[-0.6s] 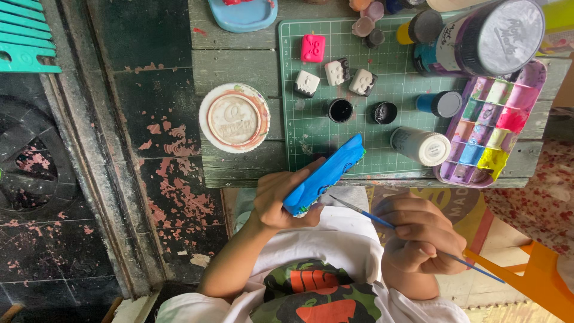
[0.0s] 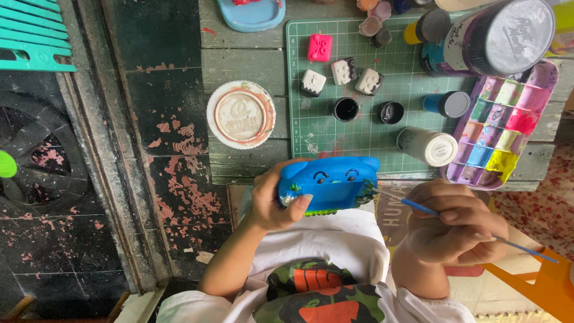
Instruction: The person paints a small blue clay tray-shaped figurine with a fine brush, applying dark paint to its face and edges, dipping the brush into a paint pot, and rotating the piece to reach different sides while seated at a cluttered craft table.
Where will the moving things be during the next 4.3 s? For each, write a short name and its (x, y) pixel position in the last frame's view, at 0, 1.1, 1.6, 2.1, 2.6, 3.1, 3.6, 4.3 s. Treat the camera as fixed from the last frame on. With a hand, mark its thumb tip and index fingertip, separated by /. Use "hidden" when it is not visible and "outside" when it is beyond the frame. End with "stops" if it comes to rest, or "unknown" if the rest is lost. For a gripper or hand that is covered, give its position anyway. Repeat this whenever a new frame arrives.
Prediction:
fine blue paintbrush: (468, 228) (436, 185) (442, 187) (443, 187) (441, 189) (436, 193) (435, 187) (440, 186)
left hand: (308, 193)/(305, 161) (319, 188)/(312, 152) stops
right hand: (487, 237)/(460, 217) (425, 175)/(410, 168) (429, 178)/(414, 167) (430, 177)/(414, 170) (429, 182)/(413, 173) (423, 187)/(407, 181) (422, 178)/(406, 171) (428, 178)/(416, 168)

